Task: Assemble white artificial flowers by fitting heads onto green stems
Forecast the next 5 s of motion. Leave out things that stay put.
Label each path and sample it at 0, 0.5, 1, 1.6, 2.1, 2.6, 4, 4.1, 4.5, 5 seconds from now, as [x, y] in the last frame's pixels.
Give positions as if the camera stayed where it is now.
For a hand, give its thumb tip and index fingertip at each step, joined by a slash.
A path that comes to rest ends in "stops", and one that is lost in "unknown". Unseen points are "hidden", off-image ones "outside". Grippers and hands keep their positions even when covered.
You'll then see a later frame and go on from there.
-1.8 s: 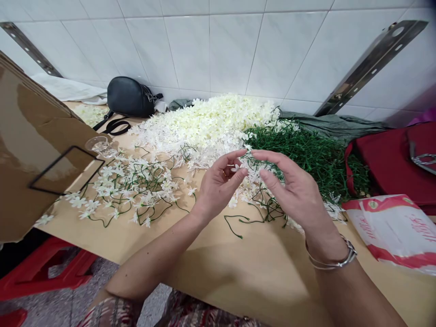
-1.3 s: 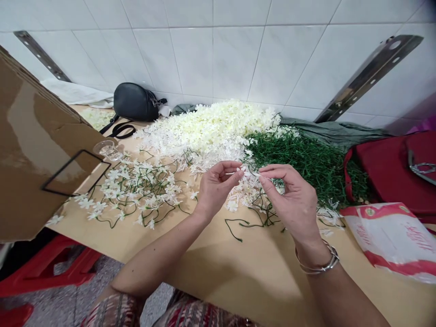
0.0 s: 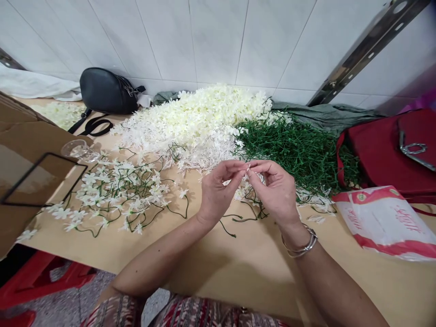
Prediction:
white artificial flower head: [247, 168] [247, 168] [250, 168] [248, 173] [271, 183] [272, 196] hidden hidden hidden [294, 164]
thin green stem: [223, 224] [223, 224] [223, 224] [223, 224] [223, 224] [223, 224] [223, 224] [223, 224] [238, 207] [264, 176]
left hand: [247, 172]/[245, 169] [247, 171]/[240, 167] [252, 173]/[243, 173] [245, 175]/[241, 172] [233, 179]/[237, 175] [230, 204]/[231, 198] [237, 206]/[233, 209] [239, 204]/[236, 208] [274, 211]/[307, 193] [271, 166]/[275, 156]
right hand: [248, 173]/[249, 175] [250, 172]/[252, 175] [249, 171]/[251, 175] [251, 173]/[252, 167] [271, 182]/[275, 183] [273, 197]/[274, 197] [283, 198]/[279, 201] [286, 197]/[278, 201] [276, 186]/[261, 183] [288, 165]/[289, 167]

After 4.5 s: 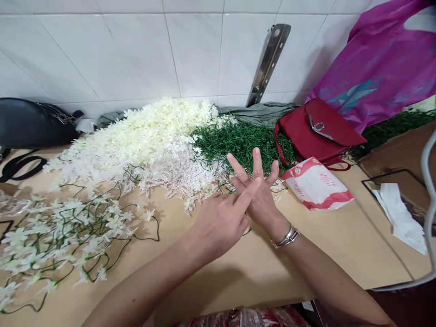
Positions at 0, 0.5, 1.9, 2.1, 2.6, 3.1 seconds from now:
white artificial flower head: hidden [239, 163] [232, 177] [236, 176] [238, 177] [234, 178]
thin green stem: [210, 214] [221, 179] [229, 191] stops
left hand: [237, 208]/[256, 184] [218, 170]/[221, 160] [229, 179]/[233, 182] [234, 182]/[235, 181] [235, 180]/[233, 183] [232, 180]/[233, 185]
right hand: [236, 184]/[224, 186] [235, 164]/[237, 166] [228, 178]/[233, 179] [232, 176]/[235, 177] [234, 176]/[236, 178] [230, 178]/[235, 180]

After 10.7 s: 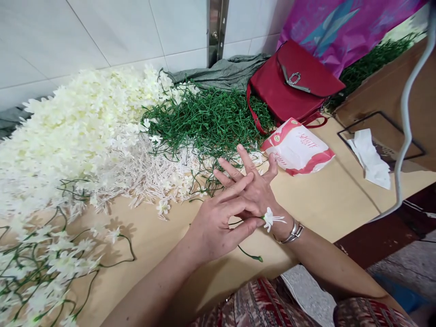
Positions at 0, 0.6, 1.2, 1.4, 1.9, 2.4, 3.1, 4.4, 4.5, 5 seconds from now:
white artificial flower head: [269, 219] [269, 219] [271, 222] [270, 221] [251, 198] [219, 178] [226, 176] [226, 174] [224, 177] hidden
thin green stem: [241, 248] [242, 247] [244, 249] [244, 248] [225, 229] [206, 201] [216, 199] [216, 197] [210, 195] [213, 197]
left hand: [261, 220]/[261, 223] [260, 219]/[262, 223] [262, 221]/[264, 226] [261, 221]/[264, 225] [245, 204]/[244, 206] [219, 184]/[216, 184] [221, 183]/[220, 183] [219, 181]/[222, 180] [210, 178]/[213, 175] [230, 198]/[235, 198]
right hand: [219, 194]/[210, 176] [224, 191]/[210, 181] [228, 188]/[208, 177] [226, 190]/[210, 177] [238, 178]/[226, 160] [219, 180]/[217, 167] [224, 176]/[227, 172] [222, 176]/[227, 176] [220, 177]/[226, 177] [213, 188]/[196, 181]

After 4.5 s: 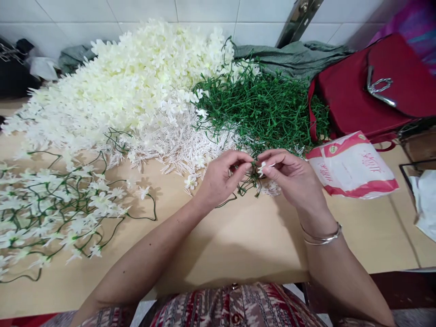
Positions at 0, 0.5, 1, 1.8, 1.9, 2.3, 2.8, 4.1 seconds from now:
white artificial flower head: [262, 169] hidden hidden [267, 167] [265, 167] [257, 167] [248, 168] [251, 164]
thin green stem: [243, 182] [249, 184] [256, 187] [251, 188] [251, 188] [244, 187] [235, 187] [235, 186]
left hand: [250, 165]/[252, 163] [269, 191]/[277, 193] [260, 173]/[265, 171] [262, 171]/[260, 170] [261, 171]/[260, 171] [253, 170]/[253, 172] [244, 170]/[247, 171] [246, 167]/[247, 170]
right hand: [259, 168]/[262, 170] [244, 176]/[231, 163] [257, 168]/[248, 166] [266, 164]/[265, 169] [265, 165]/[264, 169] [259, 166]/[258, 169] [250, 164]/[250, 170] [252, 160]/[252, 165]

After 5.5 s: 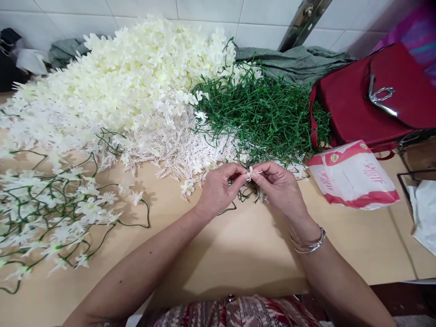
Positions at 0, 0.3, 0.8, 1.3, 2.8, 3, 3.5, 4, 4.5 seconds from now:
white artificial flower head: [249, 173] [256, 170] [256, 173] [252, 176] hidden hidden [214, 185] [174, 170] [188, 177]
thin green stem: [233, 200] [234, 200] [234, 202] [234, 202] hidden hidden [201, 194] [176, 233] [182, 229]
left hand: [248, 175]/[248, 179] [250, 172]/[250, 173] [252, 176]/[251, 178] [251, 177]/[252, 180] [192, 217]/[193, 214] [195, 216]/[195, 211] [210, 185]/[213, 183] [184, 173]/[180, 172] [192, 177]/[192, 172]
right hand: [250, 173]/[251, 175] [259, 168]/[256, 163] [255, 174]/[255, 173] [251, 177]/[253, 176] [219, 177]/[216, 181] [224, 170]/[223, 176] [224, 186]/[222, 189] [227, 208]/[221, 207] [217, 184]/[213, 188]

